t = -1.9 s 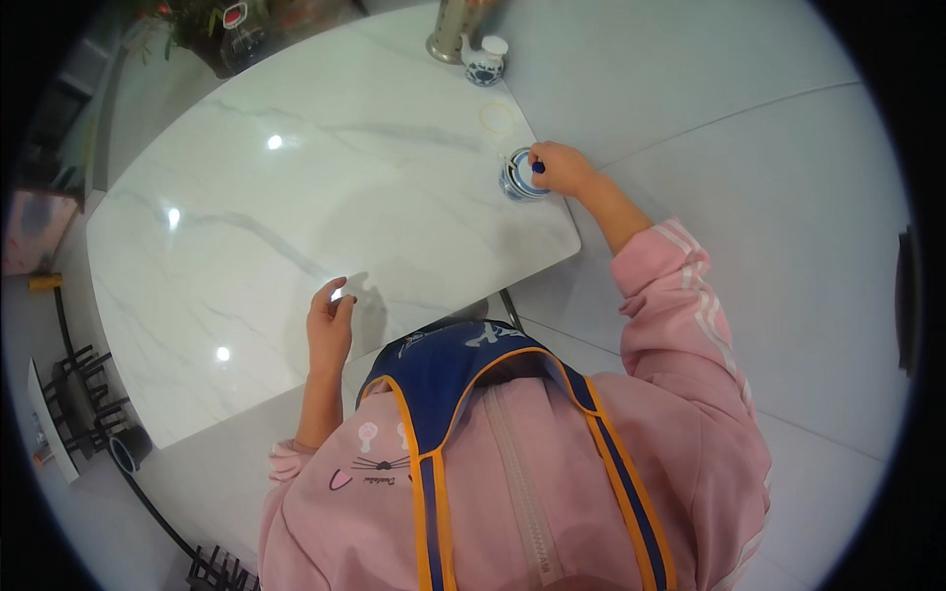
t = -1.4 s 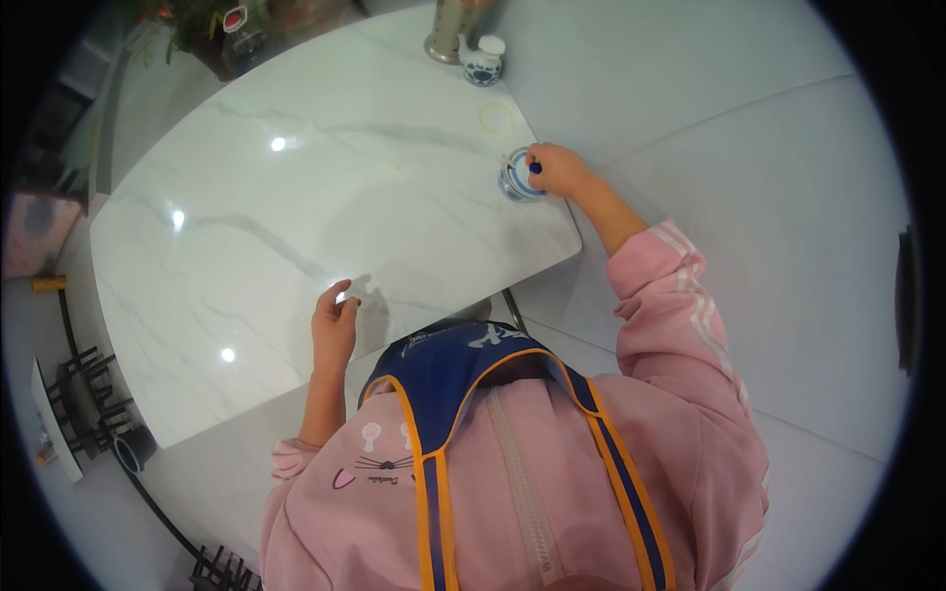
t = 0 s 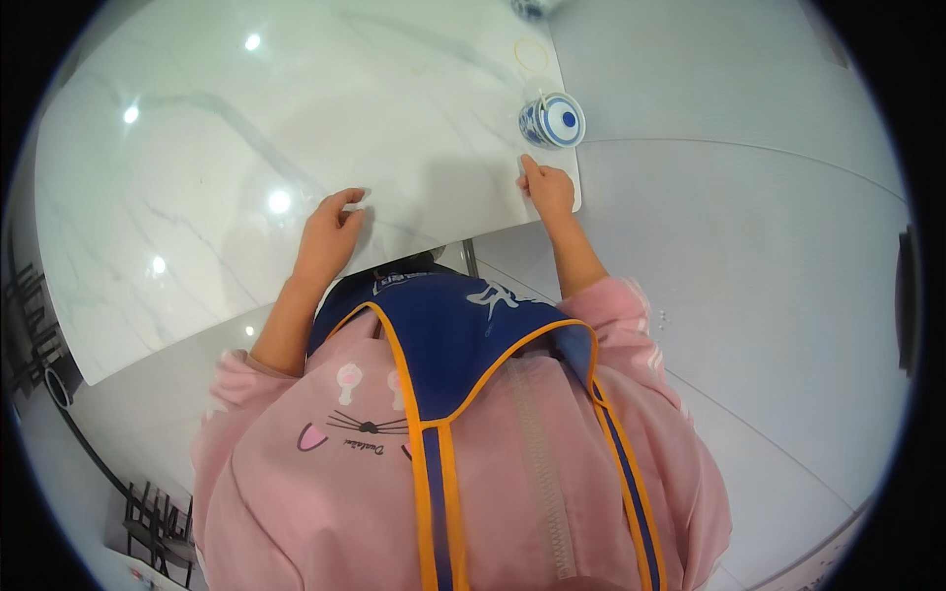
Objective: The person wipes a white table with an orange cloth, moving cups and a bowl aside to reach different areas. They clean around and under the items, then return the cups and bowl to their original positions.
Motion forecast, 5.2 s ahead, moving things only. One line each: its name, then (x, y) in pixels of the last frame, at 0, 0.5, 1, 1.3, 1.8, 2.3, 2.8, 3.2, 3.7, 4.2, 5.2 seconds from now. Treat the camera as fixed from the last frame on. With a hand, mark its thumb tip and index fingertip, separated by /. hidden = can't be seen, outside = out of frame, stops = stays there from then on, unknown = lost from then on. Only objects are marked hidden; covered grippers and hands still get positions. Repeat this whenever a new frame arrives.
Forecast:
orange cloth: hidden hidden hidden hidden hidden (521, 559) (506, 530) (512, 531) (611, 450) outside outside
left hand: (358, 214)/(358, 195) (337, 241)/(338, 225) (347, 241)/(347, 228) (355, 245)/(358, 232) (411, 264)/(416, 253) (459, 195)/(465, 192) (530, 240)/(534, 240) (546, 297)/(546, 286) (631, 329)/(614, 303) outside outside
right hand: (524, 161)/(525, 188) (523, 143)/(523, 173) (526, 151)/(521, 177) (527, 186)/(515, 209) (528, 340)/(532, 330) (528, 467)/(544, 465) (496, 513)/(496, 519) (506, 515)/(506, 514) (598, 444)/(602, 431) (581, 67)/(592, 41) (593, 139)/(588, 135)

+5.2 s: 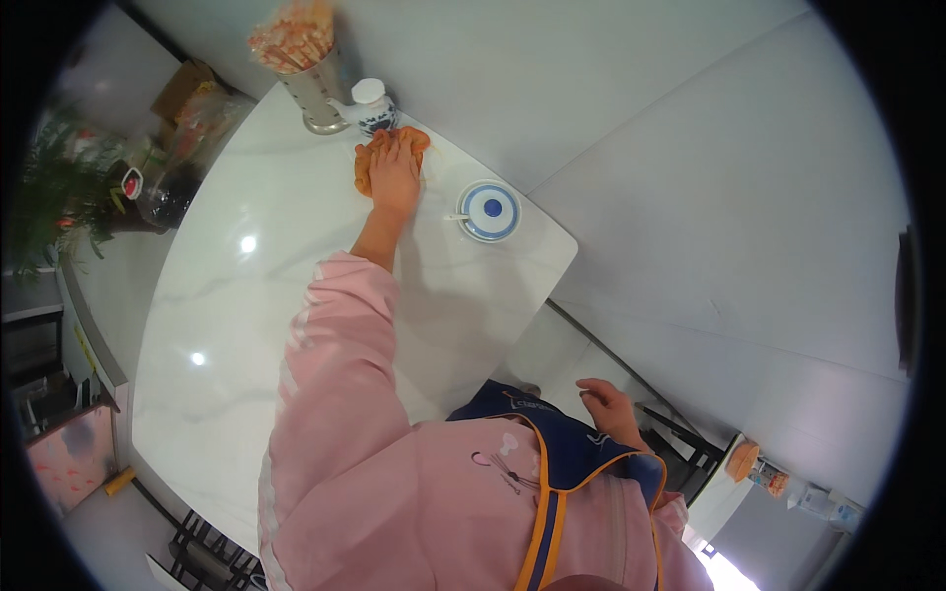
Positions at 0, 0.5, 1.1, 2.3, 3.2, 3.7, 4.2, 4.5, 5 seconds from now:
orange cloth: (389, 157) (412, 148) (397, 251) (374, 219) (355, 212) (351, 242) (161, 529) (153, 568) (226, 584)
blue and white porcelain cruet: (372, 109) (372, 109) (372, 109) (382, 121) (183, 369) hidden hidden hidden hidden
left hand: (413, 156)/(405, 135) (433, 158)/(437, 133) (416, 263)/(421, 251) (381, 113)/(377, 90) (130, 367)/(124, 338) unknown
right hand: (586, 397)/(581, 385) (583, 403)/(578, 390) (582, 403)/(576, 391) (581, 416)/(577, 405) (401, 267)/(372, 256) (331, 265)/(333, 249) (150, 539)/(118, 513) unknown

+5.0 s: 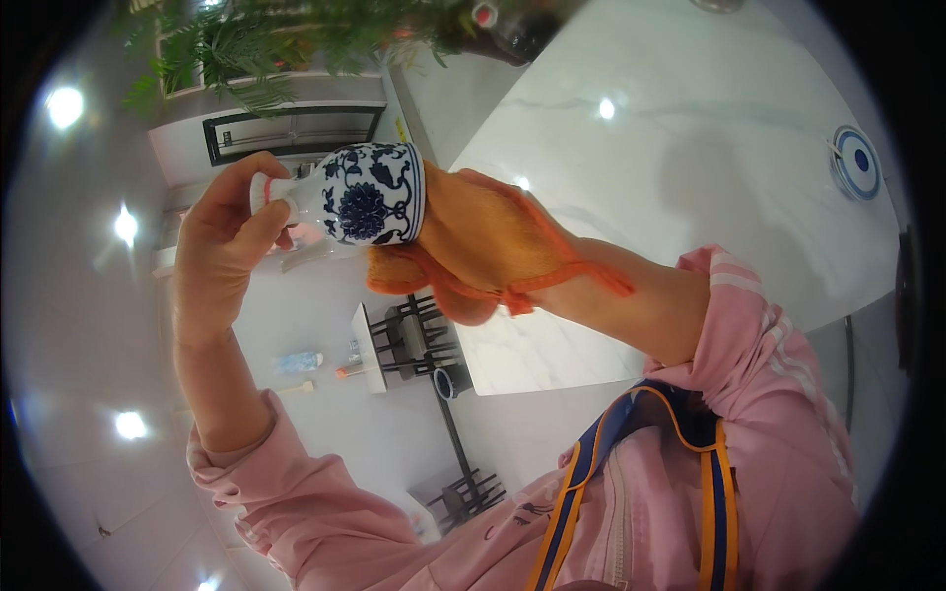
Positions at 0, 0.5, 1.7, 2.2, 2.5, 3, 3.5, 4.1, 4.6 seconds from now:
orange cloth: (476, 241) (482, 195) (777, 55) (723, 124) (754, 78) (767, 83) (699, 144) (755, 72) (764, 114)
blue and white porcelain cruet: (355, 197) (368, 204) (448, 165) (459, 152) (477, 141) (468, 144) (485, 138) stops
left hand: (284, 203)/(289, 168) (298, 216)/(298, 181) (407, 174)/(407, 155) (413, 161)/(414, 139) (427, 152)/(428, 126) (423, 156)/(424, 131) (433, 147)/(436, 124) (442, 147)/(443, 123) (447, 145)/(448, 121)
right hand: (452, 161)/(384, 203) (438, 166)/(407, 164) (748, 41)/(751, 17) (706, 124)/(693, 108) (738, 62)/(732, 48) (741, 68)/(735, 38) (698, 121)/(697, 121) (735, 59)/(734, 52) (748, 96)/(745, 70)

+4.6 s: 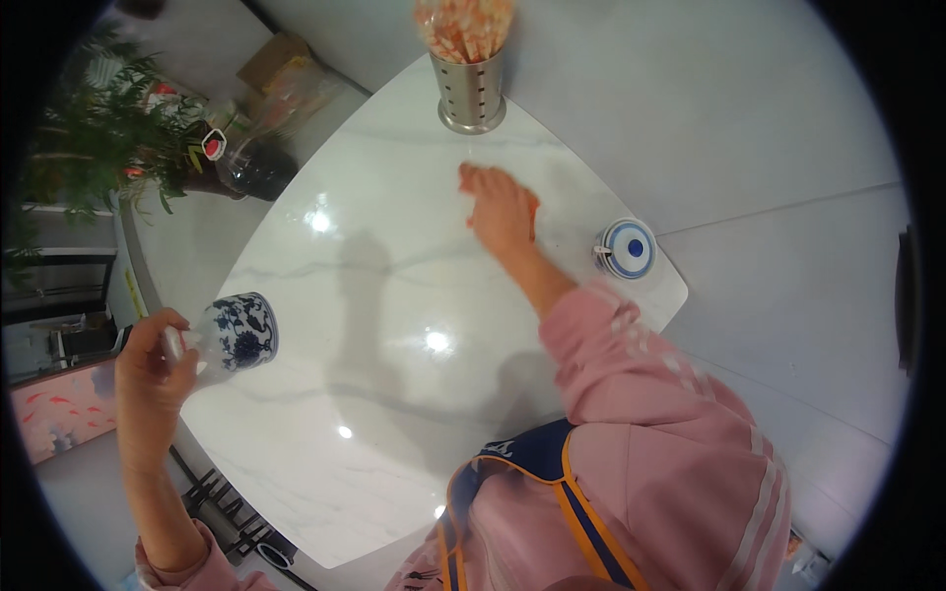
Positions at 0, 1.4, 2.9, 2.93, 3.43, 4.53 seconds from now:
orange cloth: (498, 201) (549, 165) (540, 155) (543, 159) (481, 328) (492, 355)
blue and white porcelain cruet: (231, 334) (237, 344) (238, 344) (239, 343) (238, 337) (546, 155)
left hand: (189, 359)/(183, 327) (189, 366)/(185, 334) (202, 367)/(194, 339) (202, 366)/(194, 339) (196, 349)/(189, 317) (542, 150)/(542, 133)
right hand: (485, 194)/(483, 168) (528, 169)/(541, 147) (515, 152)/(530, 135) (518, 157)/(533, 140) (460, 343)/(448, 323) (505, 378)/(476, 361)

